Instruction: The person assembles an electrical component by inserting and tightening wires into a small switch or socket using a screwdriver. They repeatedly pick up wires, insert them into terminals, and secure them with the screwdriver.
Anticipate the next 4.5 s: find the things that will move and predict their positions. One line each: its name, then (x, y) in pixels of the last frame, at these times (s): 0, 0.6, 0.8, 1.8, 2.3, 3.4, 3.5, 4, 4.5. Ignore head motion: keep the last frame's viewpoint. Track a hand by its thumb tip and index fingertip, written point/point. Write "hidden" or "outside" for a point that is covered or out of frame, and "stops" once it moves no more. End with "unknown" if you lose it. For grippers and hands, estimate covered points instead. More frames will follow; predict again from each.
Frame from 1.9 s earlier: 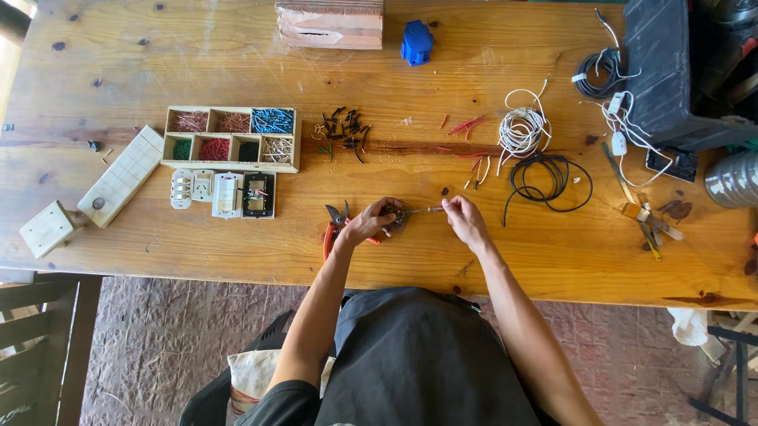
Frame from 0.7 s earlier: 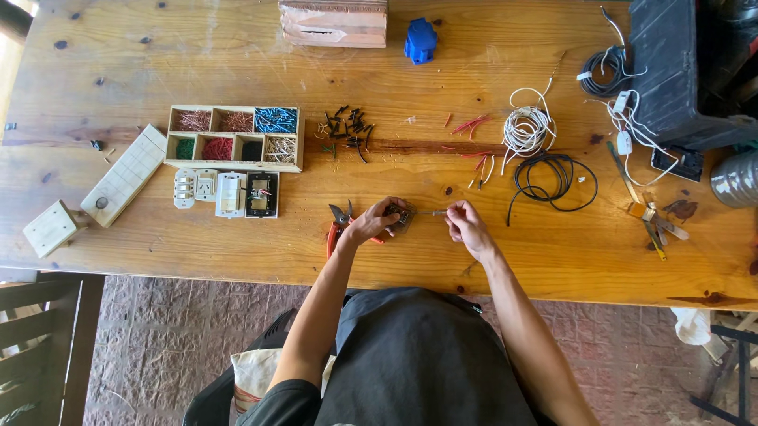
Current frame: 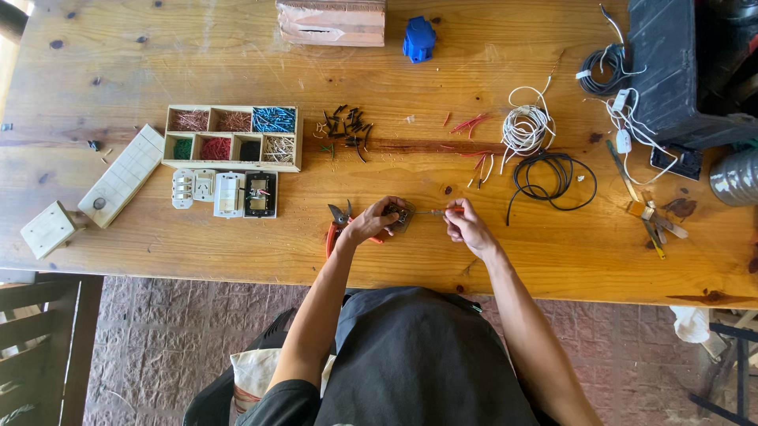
left hand: (398, 214)/(402, 203) (399, 215)/(403, 204) (400, 216)/(404, 204) (399, 215)/(404, 204) (400, 215)/(405, 203) (400, 215)/(405, 203) (399, 214)/(403, 202) (400, 223)/(403, 204) (413, 223)/(409, 207)
right hand: (447, 210)/(447, 206) (448, 201)/(449, 212) (447, 206)/(448, 204) (446, 201)/(451, 214) (445, 207)/(446, 205) (445, 203)/(447, 210) (445, 205)/(446, 202) (462, 206)/(457, 209) (447, 220)/(453, 212)

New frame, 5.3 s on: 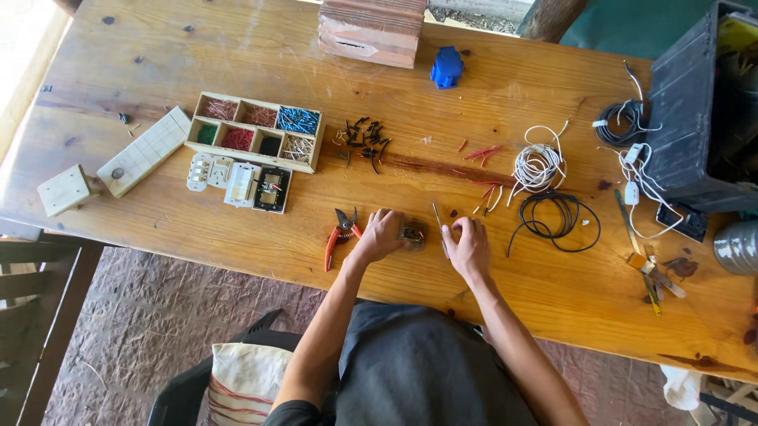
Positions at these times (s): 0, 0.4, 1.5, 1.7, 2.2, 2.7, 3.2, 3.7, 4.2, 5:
short green wire: (346, 156) (346, 156) (347, 157) (343, 168) (331, 170) (334, 166) (344, 169) (377, 189) (400, 203) (405, 206)
short yellow-green wire: hidden hidden hidden hidden (332, 132) (347, 148) (359, 175) (347, 177) stops
left hand: (411, 247)/(404, 217) (348, 198)/(348, 190) (325, 178)/(330, 173) (328, 171)/(333, 170) (330, 172)/(333, 173) (331, 169)/(332, 172) (344, 167)/(348, 166) (368, 184)/(370, 183) (402, 204)/(400, 197) (406, 206)/(401, 211)
right hand: (445, 228)/(456, 228) (381, 195)/(386, 195) (346, 163)/(350, 166) (342, 175)/(348, 177) (339, 150)/(335, 141) (353, 149)/(353, 151) (349, 173)/(350, 168) (384, 193)/(383, 185) (407, 203)/(407, 202) (409, 207)/(409, 204)

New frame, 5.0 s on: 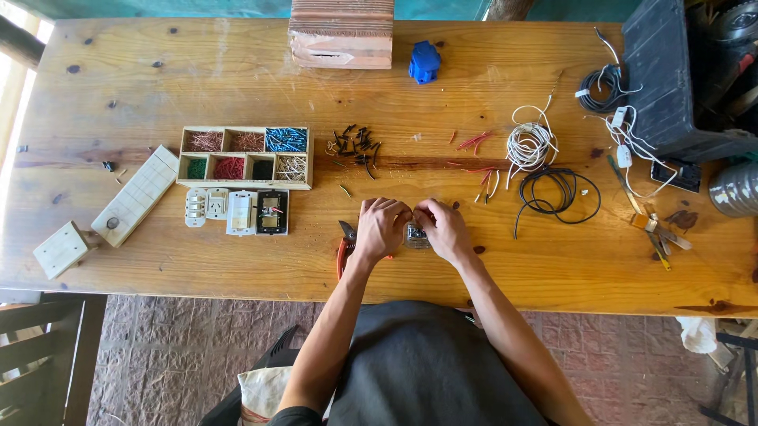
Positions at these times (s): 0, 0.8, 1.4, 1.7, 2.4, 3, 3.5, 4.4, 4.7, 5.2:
right hand: (416, 213)/(415, 210) (416, 215)/(413, 216) (417, 224)/(420, 216) (414, 226)/(421, 218) (438, 214)/(436, 215) (428, 220)/(429, 217) (426, 218)/(428, 226) (426, 218)/(427, 217) (428, 216)/(425, 219) (427, 219)/(423, 233)

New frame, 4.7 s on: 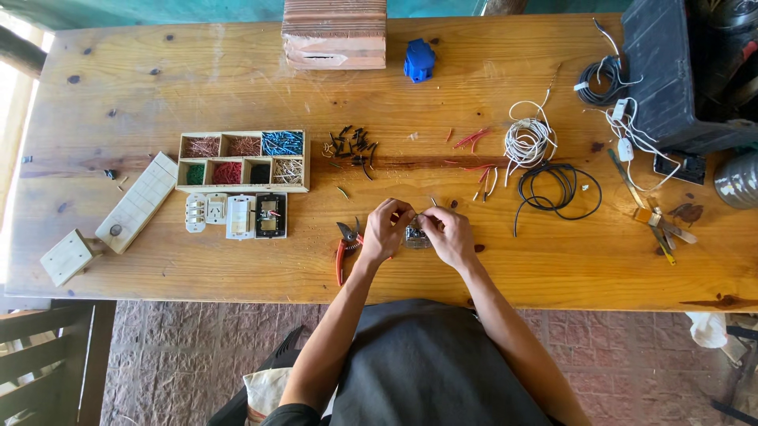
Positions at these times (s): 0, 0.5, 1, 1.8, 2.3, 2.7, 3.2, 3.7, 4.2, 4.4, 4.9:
small clear and black socket module: (416, 237) (416, 237) (416, 237) (414, 234) (412, 215) (419, 212) (416, 208) stops
short green wire: (417, 215) (418, 217) (433, 225) (433, 235) (444, 213) (435, 204) stops
left hand: (412, 211)/(411, 213) (415, 215)/(414, 216) (410, 221)/(413, 210) (416, 247)/(412, 218) (417, 229)/(410, 200) (423, 225)/(416, 195) (421, 223)/(413, 190) stops
right hand: (422, 216)/(419, 219) (420, 219)/(417, 233) (433, 227)/(433, 226) (432, 238)/(432, 239) (451, 212)/(447, 213) (441, 201)/(431, 198) (443, 203)/(440, 197) (436, 203)/(428, 198) (437, 198)/(434, 205) (434, 194)/(432, 200) (431, 205)/(426, 200)

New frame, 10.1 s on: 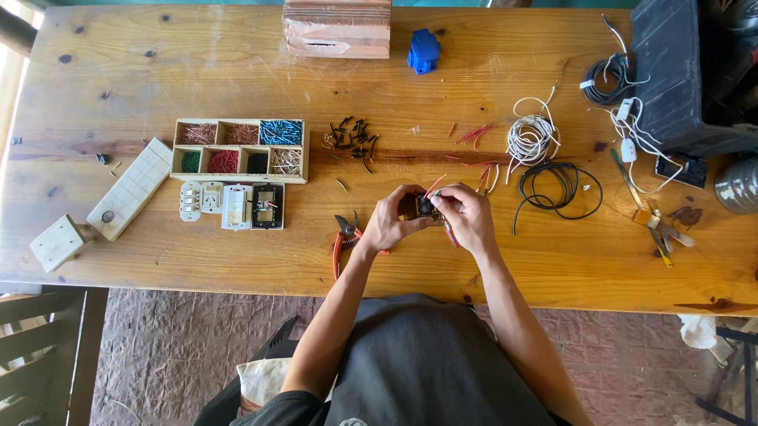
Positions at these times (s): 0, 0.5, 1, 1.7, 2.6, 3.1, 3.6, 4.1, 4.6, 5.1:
small clear and black socket module: (422, 207) (411, 199) (400, 194) (395, 201) stops
red-handled screwdriver: (449, 228) (449, 228) (443, 212) (412, 233) (413, 229) (413, 231) (412, 229) (414, 230) (415, 227) (426, 221)
short green wire: (436, 195) (412, 193) (394, 191) (391, 199) stops
left hand: (432, 222)/(424, 189) (421, 216)/(407, 183) (387, 195)/(393, 180) (387, 199)/(390, 185) (390, 203)/(390, 188) (390, 200)/(391, 187) (391, 202)/(392, 189) (391, 201)/(393, 187) (390, 201)/(391, 187) (391, 202)/(387, 190)
right hand: (434, 197)/(433, 195) (457, 205)/(458, 202) (444, 230)/(446, 227) (415, 246)/(417, 239) (418, 229)/(414, 234) (417, 229)/(414, 237) (418, 226)/(415, 237) (419, 227)/(415, 234) (416, 224)/(420, 229) (436, 218)/(440, 224)

